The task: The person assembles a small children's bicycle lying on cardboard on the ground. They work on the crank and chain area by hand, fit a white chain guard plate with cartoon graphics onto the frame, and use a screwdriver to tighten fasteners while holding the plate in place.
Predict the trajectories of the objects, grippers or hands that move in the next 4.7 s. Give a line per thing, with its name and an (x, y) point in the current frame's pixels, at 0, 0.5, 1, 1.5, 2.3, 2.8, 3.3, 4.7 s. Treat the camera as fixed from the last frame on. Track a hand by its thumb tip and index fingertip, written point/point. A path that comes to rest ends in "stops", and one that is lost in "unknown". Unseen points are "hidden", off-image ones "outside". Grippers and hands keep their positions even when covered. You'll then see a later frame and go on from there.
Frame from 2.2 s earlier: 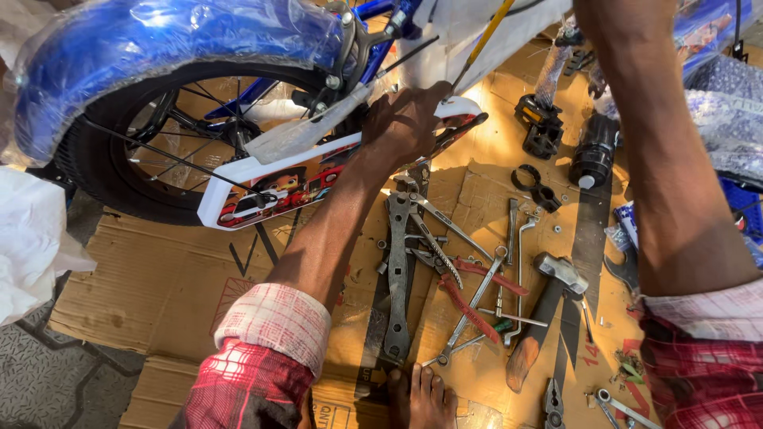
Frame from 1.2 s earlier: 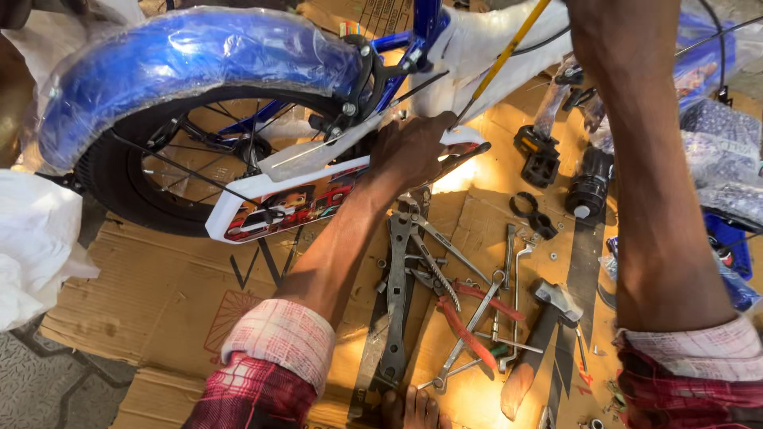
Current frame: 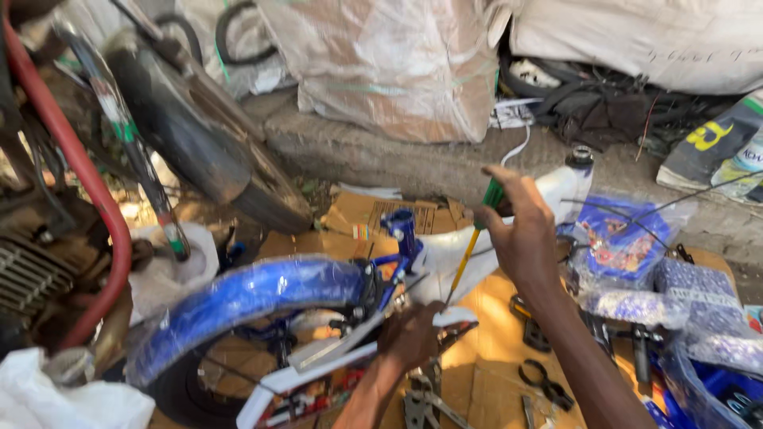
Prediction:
blue children's bicycle with cartoon chain guard: (346, 328) (347, 333) (348, 330) (345, 325) (350, 330) (351, 319) (354, 317) (348, 298)
left hand: (433, 327)/(440, 308) (431, 331)/(440, 312) (433, 333)/(442, 307) (433, 331)/(443, 310) (434, 318)/(440, 308) (434, 326)/(438, 310) (443, 320)/(441, 298) (450, 312)/(430, 298)
right hand: (475, 208)/(489, 166) (484, 208)/(485, 169) (485, 205)/(492, 169) (477, 206)/(488, 175) (470, 203)/(478, 170) (480, 200)/(490, 207) (482, 210)/(486, 202) (467, 253)/(449, 258)

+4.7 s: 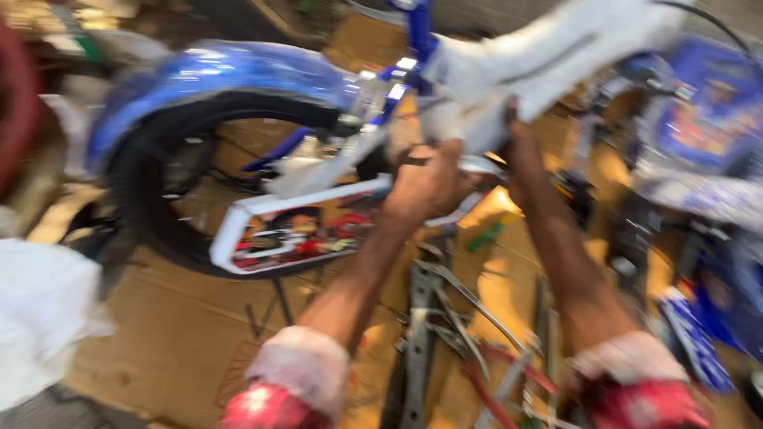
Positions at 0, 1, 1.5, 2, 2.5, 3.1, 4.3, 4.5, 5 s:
yellow-shaft screwdriver with green handle: hidden (546, 196) (546, 196) (544, 258) (518, 306) (499, 336) (486, 311) (493, 321) (485, 311)
blue children's bicycle with cartoon chain guard: (352, 149) (357, 169) (366, 160) (355, 161) (358, 164) (355, 168) stops
left hand: (477, 177)/(454, 159) (446, 176)/(415, 150) (454, 175)/(428, 154) (454, 227)/(421, 157) (408, 241)/(409, 166) (467, 246)/(461, 158) stops
right hand: (515, 101)/(487, 109) (559, 270)/(560, 258) (492, 203)/(502, 191) (523, 264)/(557, 253) (517, 322)/(514, 307) (502, 377)/(515, 352) (494, 368)/(505, 344) (530, 364)/(514, 346) (509, 363)/(496, 360)

